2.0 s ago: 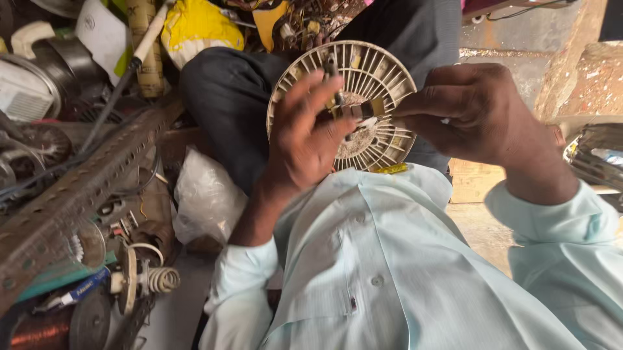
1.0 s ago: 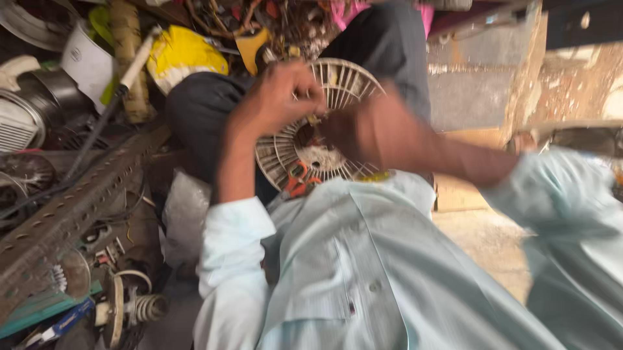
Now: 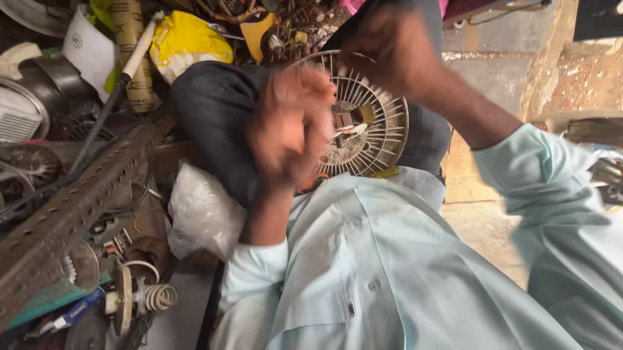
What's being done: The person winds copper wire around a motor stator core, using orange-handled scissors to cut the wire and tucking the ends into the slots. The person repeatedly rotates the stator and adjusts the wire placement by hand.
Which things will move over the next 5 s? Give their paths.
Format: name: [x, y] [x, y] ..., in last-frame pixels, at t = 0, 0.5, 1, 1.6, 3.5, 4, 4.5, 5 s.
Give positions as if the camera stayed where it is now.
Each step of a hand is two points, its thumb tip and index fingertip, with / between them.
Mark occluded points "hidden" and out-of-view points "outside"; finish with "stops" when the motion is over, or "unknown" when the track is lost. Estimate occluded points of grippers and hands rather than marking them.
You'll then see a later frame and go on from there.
motor stator core with metal shaft: [341, 119] [344, 120] [337, 118] [333, 121] [282, 115] [291, 122] [302, 132] [319, 146]
left hand: [341, 122]/[336, 118] [351, 150]/[354, 136] [335, 138]/[333, 127] [346, 144]/[356, 135] [272, 121]/[265, 115] [285, 128]/[281, 121] [286, 149]/[285, 137] [289, 155]/[286, 147]
right hand: [348, 59]/[346, 52] [357, 95]/[360, 85] [399, 130]/[390, 120] [382, 119]/[380, 111] [400, 139]/[422, 107] [330, 150]/[329, 143] [332, 176]/[325, 167] [352, 166]/[352, 153]

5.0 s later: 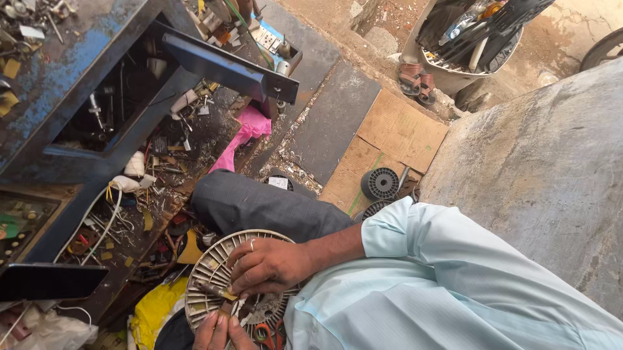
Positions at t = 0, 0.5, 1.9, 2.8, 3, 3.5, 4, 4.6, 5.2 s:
motor stator core with metal shaft: [230, 301] [204, 306] [185, 324] [197, 309] [179, 318] [187, 323] [201, 308] [198, 319] [198, 322]
left hand: [232, 319]/[222, 319] [213, 323]/[200, 322] [207, 329]/[193, 324] [192, 303]/[175, 297] [203, 323]/[195, 322] [206, 324]/[202, 318] [225, 309]/[213, 308] [217, 326]/[207, 315] [218, 325]/[210, 320]
right hand: [246, 302]/[236, 296] [221, 291]/[214, 287] [197, 266]/[189, 264] [251, 279]/[243, 281] [199, 253]/[191, 250] [220, 250]/[212, 248] [243, 272]/[233, 273] [226, 244]/[220, 243] [231, 249]/[219, 247]

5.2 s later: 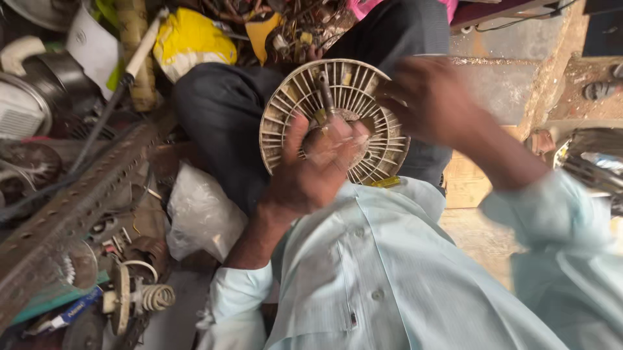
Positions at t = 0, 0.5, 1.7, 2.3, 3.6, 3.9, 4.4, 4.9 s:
motor stator core with metal shaft: [338, 129] [342, 112] [343, 118] [345, 115] [352, 107] [352, 107] [340, 116] [331, 118]
left hand: [345, 153]/[350, 142] [350, 145]/[350, 126] [351, 141]/[355, 136] [351, 142]/[354, 138] [367, 75]/[349, 68] [352, 138]/[354, 128] [322, 113]/[321, 103] [330, 84]/[323, 75]
right hand: [384, 109]/[383, 95] [400, 127]/[400, 120] [393, 93]/[396, 84] [363, 81]/[370, 72] [358, 90]/[362, 90] [408, 131]/[394, 117] [373, 170]/[373, 164] [365, 129]/[362, 126]

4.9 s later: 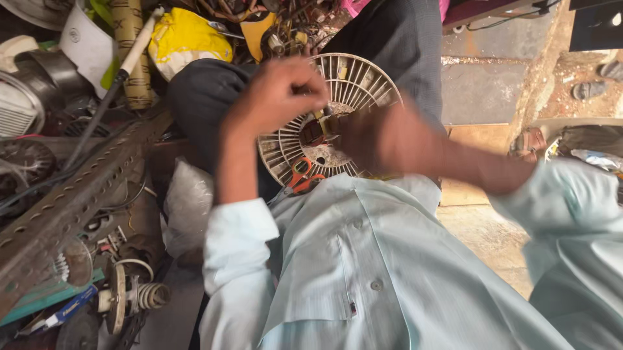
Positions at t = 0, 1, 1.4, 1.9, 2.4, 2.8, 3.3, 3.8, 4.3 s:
motor stator core with metal shaft: [326, 128] [349, 124] [344, 116] [335, 122] [342, 117] [348, 113] [354, 117] [347, 124] [342, 123]
thin copper wire: hidden hidden hidden [358, 163] [381, 117] [405, 70] [379, 87] [357, 102] hidden
left hand: [325, 96]/[317, 87] [343, 118]/[336, 102] [346, 146]/[343, 140] [324, 104]/[317, 95] [354, 138]/[362, 103] [348, 130]/[351, 121] [345, 135]/[342, 127] [325, 111]/[321, 98] [325, 115]/[328, 105]
right hand: [358, 138]/[356, 136] [357, 62]/[359, 56] [395, 143]/[386, 127] [381, 170]/[376, 164] [365, 71]/[376, 44] [360, 129]/[362, 116] [366, 117]/[349, 97] [370, 115]/[358, 113] [384, 167]/[370, 159]

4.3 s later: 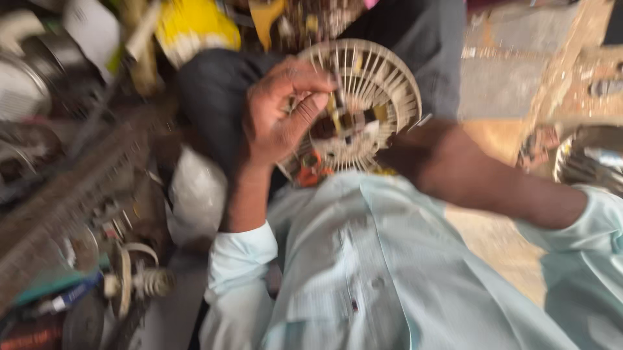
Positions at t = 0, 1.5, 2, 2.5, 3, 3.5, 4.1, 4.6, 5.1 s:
motor stator core with metal shaft: [350, 119] [363, 114] [352, 118] [357, 115] [344, 122] [352, 118] [335, 126] [350, 126] [346, 112]
left hand: [333, 110]/[336, 99] [360, 143]/[358, 142] [368, 147]/[374, 131] [354, 130]/[355, 124] [323, 93]/[320, 86] [354, 152]/[357, 139] [341, 98]/[333, 89] [342, 107]/[334, 104] [348, 130]/[347, 115]
right hand: [393, 164]/[378, 156] [378, 76]/[388, 67] [401, 115]/[408, 110] [395, 159]/[398, 152] [379, 158]/[373, 154] [396, 118]/[391, 117] [359, 113]/[349, 98] [356, 55]/[349, 54] [465, 108]/[478, 101]

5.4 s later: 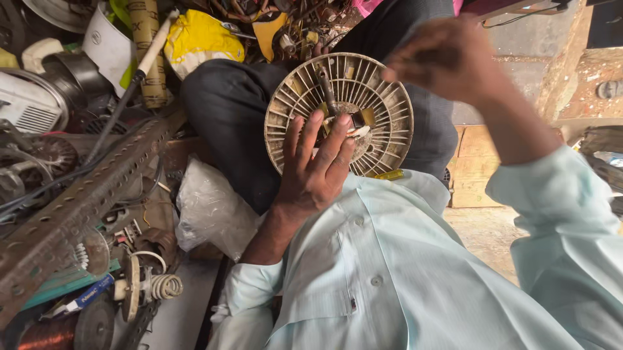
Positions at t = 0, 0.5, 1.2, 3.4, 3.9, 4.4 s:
motor stator core with metal shaft: [345, 122] [348, 162] [353, 145] [320, 134] [343, 127] [358, 130]
left hand: [351, 148]/[348, 141] [348, 128]/[335, 125] [366, 170]/[367, 153] [332, 96]/[323, 88] [345, 102]/[333, 93] [352, 127]/[349, 121]
right hand: [390, 75]/[399, 63] [360, 129]/[354, 109] [381, 102]/[382, 94] [374, 134]/[364, 127] [359, 124]/[359, 117] unknown

